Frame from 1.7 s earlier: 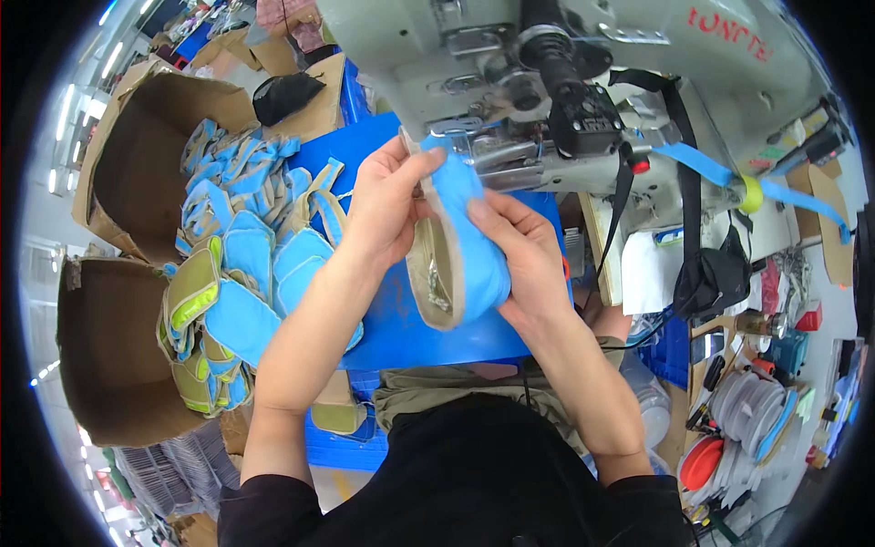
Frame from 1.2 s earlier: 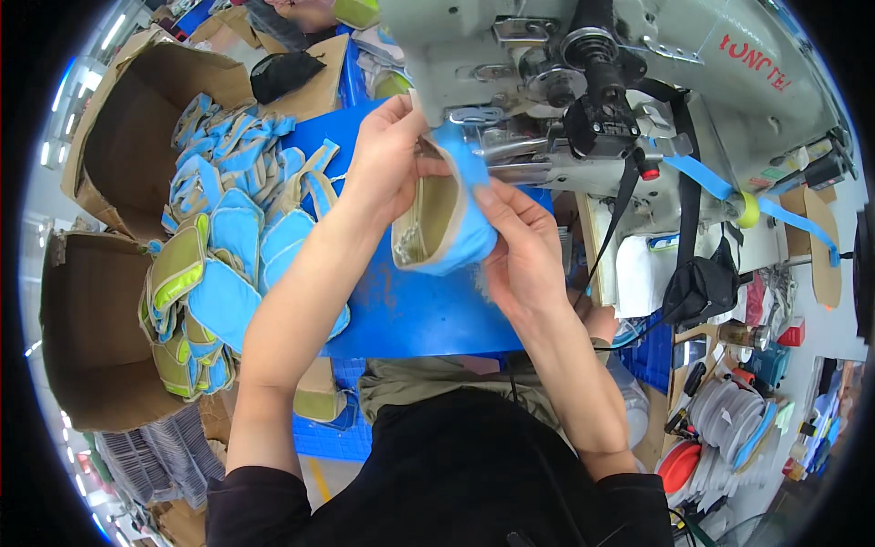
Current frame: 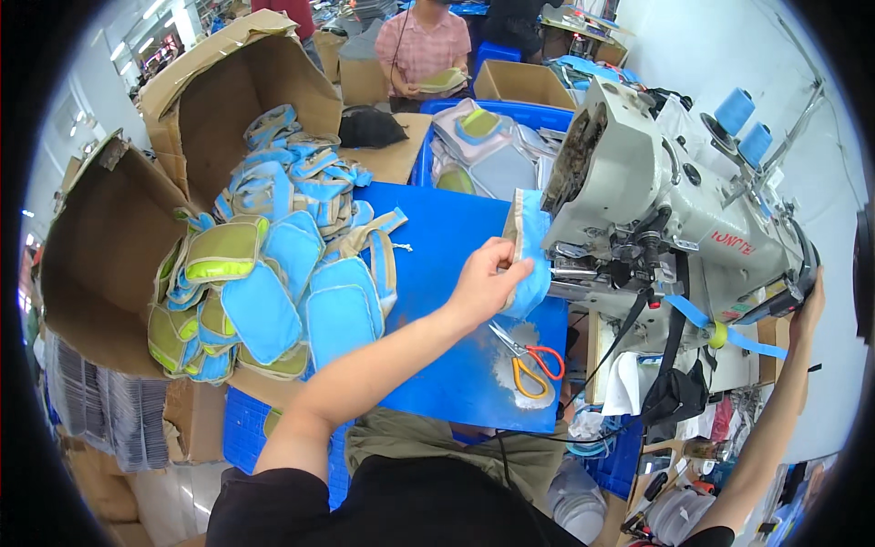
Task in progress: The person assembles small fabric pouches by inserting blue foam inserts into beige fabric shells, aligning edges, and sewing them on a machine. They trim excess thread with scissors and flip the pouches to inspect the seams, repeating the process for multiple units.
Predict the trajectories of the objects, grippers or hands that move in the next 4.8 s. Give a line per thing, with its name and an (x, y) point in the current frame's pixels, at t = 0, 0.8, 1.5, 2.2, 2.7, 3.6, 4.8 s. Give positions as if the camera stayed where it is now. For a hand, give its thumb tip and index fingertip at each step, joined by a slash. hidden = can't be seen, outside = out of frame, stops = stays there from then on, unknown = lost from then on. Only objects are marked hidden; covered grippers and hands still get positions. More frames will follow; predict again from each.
blue-lined beige mesh pouch: (528, 253) (463, 337) (448, 328) (464, 370) (466, 454) (480, 442) (506, 441)
red and yellow handled scissors: (524, 357) (530, 370) (515, 384) (530, 363) stops
left hand: (532, 263)/(525, 270) (427, 305)/(454, 307) (447, 350)/(452, 343) (472, 321)/(481, 313) (431, 428)/(451, 425) (497, 418)/(483, 439) (469, 438)/(495, 437)
right hand: (822, 267)/(810, 261) (536, 393)/(550, 355) (498, 386)/(523, 365) (493, 375)/(507, 364) (505, 413)/(511, 432) (489, 424)/(508, 431) (563, 409)/(563, 430)

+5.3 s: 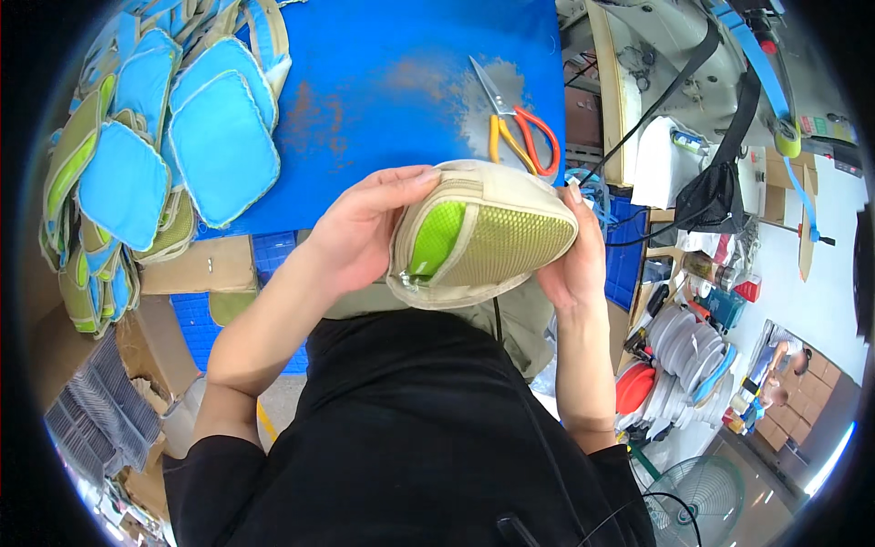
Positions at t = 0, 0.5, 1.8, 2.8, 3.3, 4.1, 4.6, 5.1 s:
blue-lined beige mesh pouch: (479, 235) (486, 245) (433, 192) outside stops
blue and beige zippered fabric loop: (268, 34) (268, 34) (268, 34) (269, 31) hidden (425, 107) (540, 140) (499, 222)
left hand: (423, 176)/(466, 177) (452, 191)/(494, 200) (395, 123)/(398, 110) (245, 13)/(233, 7) unknown
right hand: (579, 188)/(546, 188) (566, 183)/(537, 177) (519, 181)/(536, 203) (491, 213)/(504, 200) (496, 210)/(506, 198) (478, 293)/(471, 269) (653, 161)/(677, 152) (629, 205)/(569, 226)

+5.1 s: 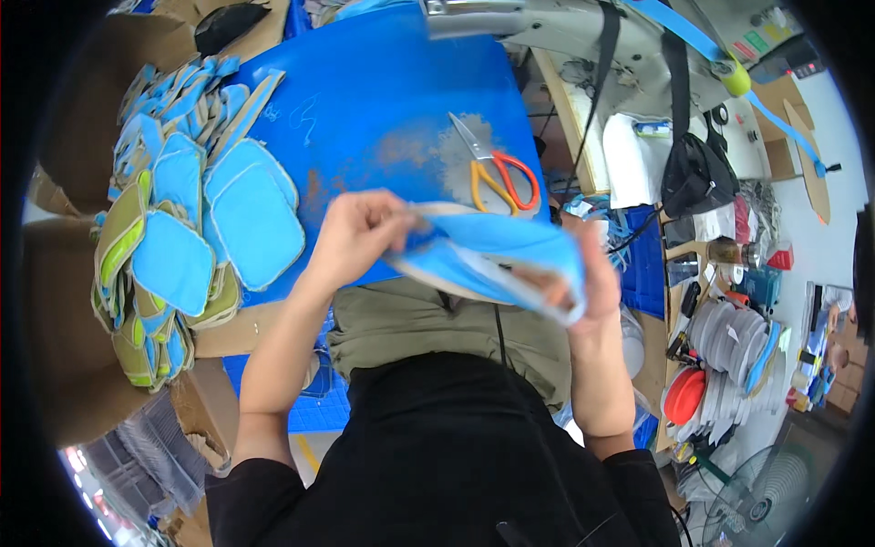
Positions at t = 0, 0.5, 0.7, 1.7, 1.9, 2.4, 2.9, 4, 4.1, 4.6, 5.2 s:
blue and beige zippered fabric loop: (489, 257) (451, 212) (432, 190) (385, 186) (361, 202) (394, 203) (372, 215) (364, 212) (364, 213) (368, 229) (367, 249)
left hand: (398, 229)/(401, 224) (298, 186)/(331, 165) (313, 183)/(343, 150) (305, 146)/(341, 122) (275, 124)/(302, 108) (321, 164)/(360, 150) (295, 184)/(313, 159) (274, 189)/(291, 153) (272, 191)/(288, 154) (285, 216)/(304, 195) (373, 292)/(366, 268)
right hand: (584, 208)/(528, 242) (588, 195)/(561, 197) (574, 197)/(536, 189) (400, 277)/(402, 236) (426, 296)/(424, 283) (407, 263)/(423, 258) (402, 261)/(406, 218) (406, 255)/(428, 257) (409, 253)/(429, 251) (419, 263)/(431, 251) (416, 279)/(423, 266)

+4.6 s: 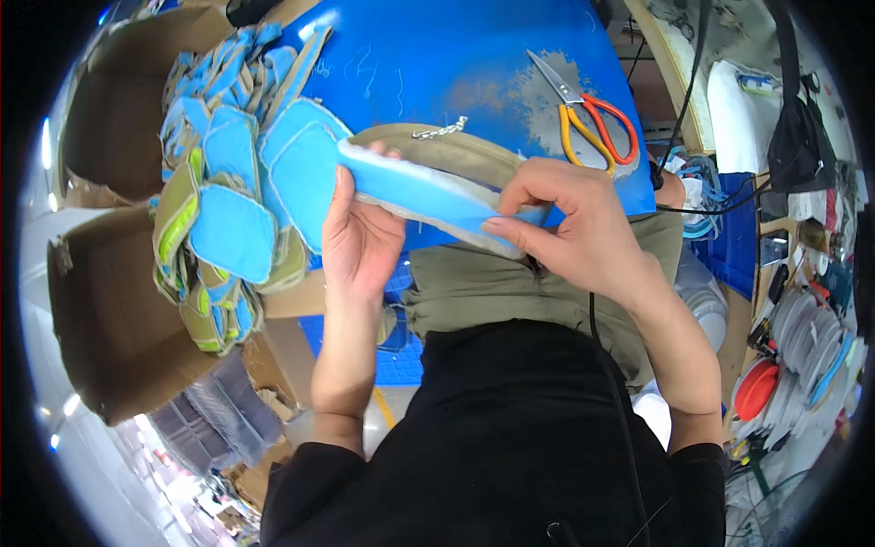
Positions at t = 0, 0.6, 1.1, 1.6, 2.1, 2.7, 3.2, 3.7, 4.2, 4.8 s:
blue and beige zippered fabric loop: (437, 187) (444, 209) (448, 207) (459, 216) (459, 225) (453, 237) (450, 235) (479, 226) (478, 237) (396, 279)
blue-backed green mesh panel: (304, 181) (304, 181) (304, 181) (304, 181) (304, 181) (304, 181) (304, 181) (304, 181) (235, 140) (417, 195)
left hand: (342, 177)/(363, 151) (447, 258)/(439, 232) (443, 239)/(425, 231) (439, 226)/(412, 227) (437, 232)/(409, 232) (425, 237)/(428, 201) (432, 229)/(433, 198) (305, 214)/(294, 194) (211, 208)/(204, 183) (369, 217)/(368, 195)
right hand: (502, 229)/(516, 214) (498, 245)/(506, 231) (493, 238)/(504, 223) (486, 213)/(493, 195) (479, 235)/(489, 230) (479, 259)/(491, 250) (499, 250)/(512, 242) (536, 278)/(526, 270) (523, 311)/(512, 301) (453, 246)/(436, 234)

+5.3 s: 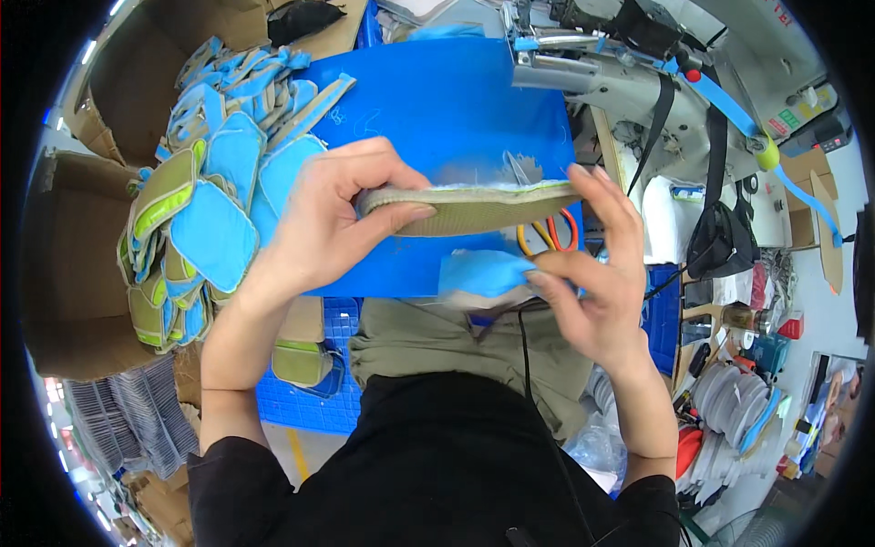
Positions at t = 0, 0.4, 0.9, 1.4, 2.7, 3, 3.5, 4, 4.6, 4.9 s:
blue and beige zippered fabric loop: (488, 278) (480, 266) (472, 266) (459, 273) (465, 300) (466, 304) (443, 320) (443, 167) (461, 114) (463, 109)
blue-backed green mesh panel: (468, 206) (460, 203) (482, 188) (483, 223) (483, 258) (481, 265) (483, 270) (525, 239) (521, 189) (527, 181)
left hand: (416, 218)/(416, 202) (425, 219)/(435, 199) (473, 226)/(487, 230) (442, 231)/(439, 223) (436, 264)/(414, 265) (435, 268)/(410, 271) (443, 258)/(412, 235) (475, 97)/(467, 72) (501, 40)/(523, 24) (495, 42)/(517, 27)
right hand: (545, 272)/(551, 258) (518, 253)/(522, 242) (519, 259)/(523, 247) (508, 270)/(515, 262) (509, 281)/(536, 288) (508, 288)/(539, 297) (495, 320)/(477, 289) (510, 156)/(486, 140) unknown

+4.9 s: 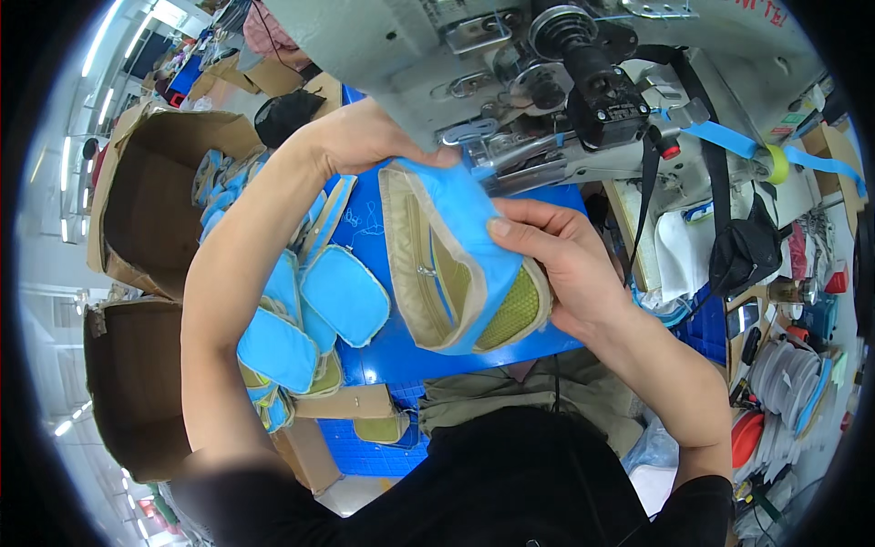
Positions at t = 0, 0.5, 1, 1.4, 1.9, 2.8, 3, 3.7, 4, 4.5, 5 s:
blue and beige zippered fabric loop: (444, 254) (441, 241) (445, 226) (437, 230) (458, 224) (453, 191) (471, 260) (492, 293) (465, 291) (457, 247) (475, 236)
blue-backed green mesh panel: (517, 305) (505, 291) (496, 271) (486, 274) (495, 267) (497, 232) (511, 231) (510, 231) (496, 231) (491, 235) (507, 215)
left hand: (453, 165)/(474, 124) (444, 141)/(464, 104) (471, 94)/(486, 62) (463, 95)/(473, 66) (451, 163)/(435, 154) (468, 233)/(458, 217) (474, 268)/(490, 248) (477, 225)/(489, 195) (461, 217)/(450, 201) (469, 228)/(457, 214) (499, 245)/(494, 221)
right hand: (497, 225)/(475, 213) (495, 207)/(477, 197) (498, 192)/(492, 183) (496, 187)/(491, 184) (502, 197)/(496, 189) (514, 256)/(516, 236) (515, 302)/(508, 287) (516, 350)/(528, 378) (503, 330)/(512, 333) (481, 207)/(473, 190) (504, 221)/(488, 206)

